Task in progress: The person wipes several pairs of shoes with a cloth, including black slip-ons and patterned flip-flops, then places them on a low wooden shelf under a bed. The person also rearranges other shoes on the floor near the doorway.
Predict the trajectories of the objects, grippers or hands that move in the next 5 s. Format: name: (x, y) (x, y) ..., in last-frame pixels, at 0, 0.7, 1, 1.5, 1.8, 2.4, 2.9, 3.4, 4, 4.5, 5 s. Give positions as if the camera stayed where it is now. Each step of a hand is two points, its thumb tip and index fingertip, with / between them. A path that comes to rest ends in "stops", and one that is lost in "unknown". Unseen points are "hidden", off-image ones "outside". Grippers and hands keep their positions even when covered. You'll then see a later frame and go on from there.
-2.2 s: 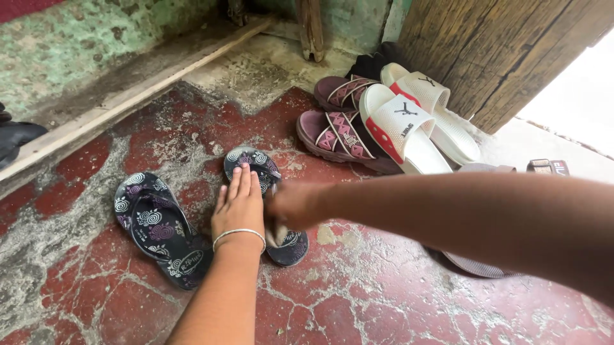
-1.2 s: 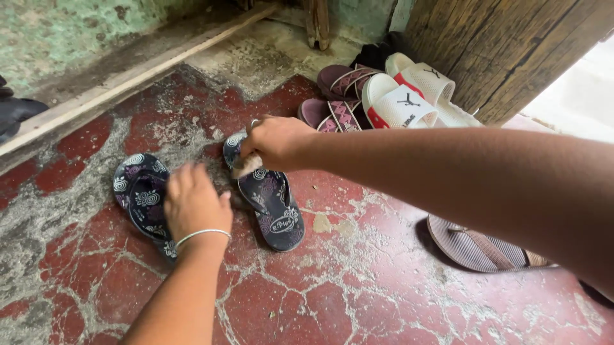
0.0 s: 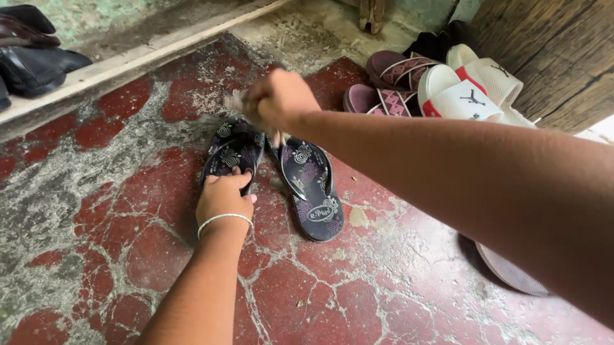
black patterned flip-flop (left foot): (231, 168) (220, 175) (224, 174) (219, 186) (216, 185) (210, 188) (208, 186) (227, 190) (250, 185) (290, 186) (284, 183)
black patterned flip-flop (right foot): (308, 182) (308, 182) (308, 182) (308, 182) (308, 182) (308, 182) (308, 182) (308, 182) (308, 182) (308, 182) (324, 179)
crumpled beige cloth: (246, 107) (224, 133) (221, 133) (211, 172) (206, 182) (211, 168) (206, 214) (268, 171) (333, 151) (369, 159) (384, 167)
left hand: (252, 200)/(248, 173) (246, 207)/(247, 183) (247, 201)/(244, 183) (219, 218)/(212, 196) (224, 223)/(212, 202) (224, 242)/(178, 188) (219, 247)/(151, 186) (240, 222)/(232, 167) (293, 192)/(240, 152) (319, 187)/(296, 170) (292, 166)/(295, 156)
right hand: (260, 120)/(247, 126) (242, 156)/(218, 148) (247, 137)/(240, 130) (244, 183)/(223, 177) (237, 185)/(225, 188) (238, 168)/(207, 169) (230, 233)/(215, 243) (294, 166)/(265, 169) (358, 157)/(332, 147) (383, 182)/(376, 138) (311, 188)/(325, 170)

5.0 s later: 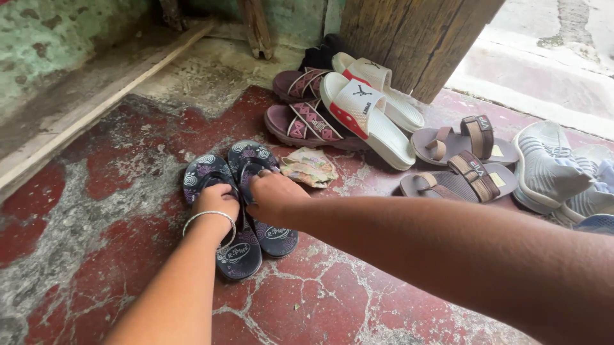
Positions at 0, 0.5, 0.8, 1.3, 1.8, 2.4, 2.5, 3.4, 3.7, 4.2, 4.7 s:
black patterned flip-flop (left foot): (221, 217) (219, 218) (205, 218) (37, 228) outside outside outside outside outside outside outside
black patterned flip-flop (right foot): (262, 198) (267, 199) (260, 195) (147, 164) outside outside outside outside outside outside outside
left hand: (229, 196)/(229, 186) (233, 208)/(236, 192) (219, 214)/(218, 188) (71, 206)/(59, 169) outside outside outside outside outside outside outside
right hand: (250, 212)/(258, 191) (238, 204)/(250, 189) (225, 197)/(234, 187) (65, 187)/(83, 175) outside outside outside outside outside outside outside

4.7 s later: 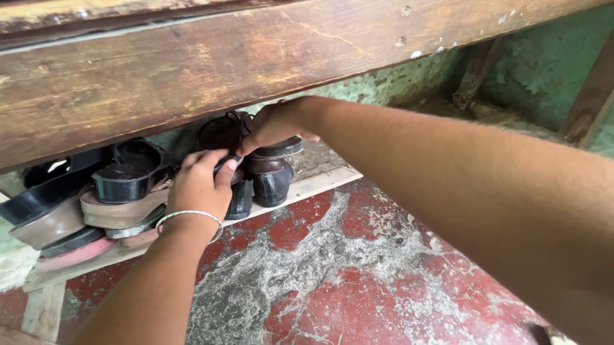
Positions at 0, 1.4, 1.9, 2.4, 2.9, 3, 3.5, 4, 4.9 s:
black patterned flip-flop (left foot): (221, 144) (211, 148) (197, 157) (194, 163) (192, 172) (194, 177) (186, 144) (198, 144) (221, 143)
black patterned flip-flop (right foot): (274, 137) (256, 140) (243, 143) (242, 144) (246, 138) (247, 137) hidden hidden hidden
dark brown leather shoe: (247, 159) (247, 159) (247, 159) (247, 159) (199, 201) (202, 206) (205, 189) (206, 183) (224, 168)
left hand: (232, 162)/(224, 151) (238, 164)/(220, 151) (228, 180)/(209, 168) (212, 187)/(179, 163) (223, 207)/(179, 209) (225, 202)/(186, 209) (214, 206)/(202, 189) (226, 199)/(202, 184) (248, 168)/(222, 163)
right hand: (239, 157)/(254, 134) (262, 121)/(269, 133) (245, 134)/(247, 139) (247, 135)/(261, 123) (225, 179)/(198, 147) (224, 211)/(192, 179) (209, 160)/(197, 138) (217, 161)/(209, 141) (245, 158)/(234, 144)

